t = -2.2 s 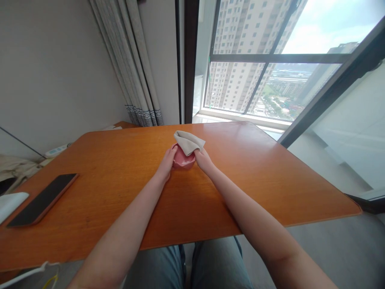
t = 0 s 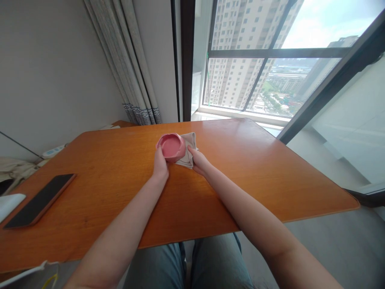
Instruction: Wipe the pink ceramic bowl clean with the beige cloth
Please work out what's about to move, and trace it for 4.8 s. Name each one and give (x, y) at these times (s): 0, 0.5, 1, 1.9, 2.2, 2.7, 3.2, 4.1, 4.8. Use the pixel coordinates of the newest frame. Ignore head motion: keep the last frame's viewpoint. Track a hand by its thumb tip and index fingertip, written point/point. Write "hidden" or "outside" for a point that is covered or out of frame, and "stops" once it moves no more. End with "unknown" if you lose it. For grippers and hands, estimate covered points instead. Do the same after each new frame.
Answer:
pink ceramic bowl: (172, 148) (173, 145) (216, 140) (228, 143) stops
beige cloth: (188, 150) (179, 162) (179, 162) (179, 162) (177, 161) (172, 155) (173, 158) (175, 158) (167, 158)
left hand: (161, 144)/(165, 142) (161, 142)/(165, 139) (195, 168)/(192, 164) (194, 174)/(192, 171) (189, 163)/(188, 163) (144, 150)/(140, 146) (157, 154)/(149, 145) (167, 158)/(167, 151) (145, 157)/(142, 154)
right hand: (186, 144)/(185, 145) (192, 139)/(193, 145) (226, 135)/(222, 133) (241, 139)/(239, 139) (207, 136)/(203, 132) (187, 163)/(186, 155) (182, 159)/(188, 151) (184, 158)/(192, 149) (190, 159)/(190, 152)

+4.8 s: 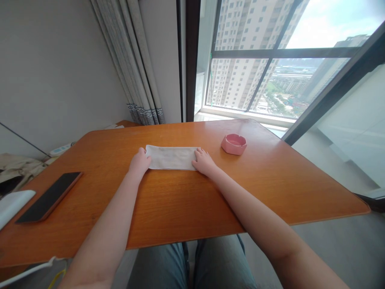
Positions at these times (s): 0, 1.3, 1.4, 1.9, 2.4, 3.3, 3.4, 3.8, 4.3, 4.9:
pink ceramic bowl: (234, 144) (234, 144) (234, 144) (234, 144) (234, 144) (234, 143) (234, 143) (183, 145) (135, 141) (120, 151)
beige cloth: (171, 158) (180, 158) (187, 158) (243, 171) (260, 174) stops
left hand: (149, 157)/(147, 153) (171, 159)/(171, 154) (177, 161)/(177, 155) (180, 160)/(181, 158) (183, 165)/(185, 165) (184, 167)/(185, 168) (184, 167)/(185, 168) (180, 162)/(184, 149) (147, 149)/(142, 148) (134, 155)/(128, 151)
right hand: (194, 159)/(194, 152) (177, 165)/(175, 156) (177, 164)/(179, 161) (242, 177)/(238, 171) (189, 163)/(181, 151) (226, 147)/(230, 143) (227, 147)/(229, 146) (183, 156)/(183, 155) (186, 154)/(184, 145) (214, 154)/(210, 154)

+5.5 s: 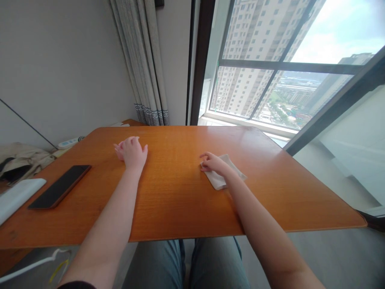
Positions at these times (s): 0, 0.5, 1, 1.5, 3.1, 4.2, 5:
pink ceramic bowl: (125, 150) (125, 150) (125, 150) (125, 150) (132, 148) (188, 155) (188, 158)
beige cloth: (223, 172) (199, 171) (105, 187) stops
left hand: (147, 146)/(143, 142) (202, 182)/(198, 180) (117, 181)/(117, 174) (181, 163)/(184, 160) (136, 146)/(133, 145) (192, 167)/(190, 165) (181, 159)/(183, 151)
right hand: (202, 163)/(200, 158) (214, 149)/(213, 144) (199, 154)/(197, 152) (198, 158)/(195, 155) (194, 154)/(190, 156) (197, 150)/(194, 157) (195, 153)/(193, 155)

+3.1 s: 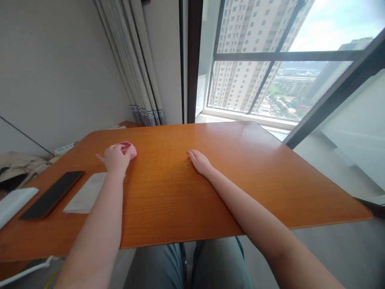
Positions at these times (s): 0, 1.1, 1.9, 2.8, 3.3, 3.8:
pink ceramic bowl: (125, 151) (183, 155) (182, 158) stops
beige cloth: (90, 193) (90, 193) (90, 193) (134, 171) (182, 152) (178, 159)
left hand: (130, 149)/(126, 148) (189, 167)/(186, 165) (176, 160)/(178, 151) (136, 164)/(138, 165) (179, 146)/(179, 146) (173, 153)/(170, 158)
right hand: (190, 153)/(186, 156) (192, 149)/(191, 156) (191, 153)/(189, 154) (190, 151)/(192, 146) (190, 145)/(188, 148) (184, 163)/(184, 160)

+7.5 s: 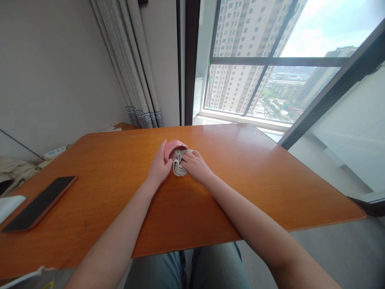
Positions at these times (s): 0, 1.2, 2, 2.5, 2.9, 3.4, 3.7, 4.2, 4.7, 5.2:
left hand: (171, 158)/(166, 140) (177, 161)/(170, 144) (175, 154)/(156, 145) (173, 157)/(166, 146) (172, 156)/(166, 147) (174, 154)/(164, 148) (174, 151)/(165, 142) (172, 153)/(163, 145) (174, 155)/(163, 144) (176, 154)/(158, 144)

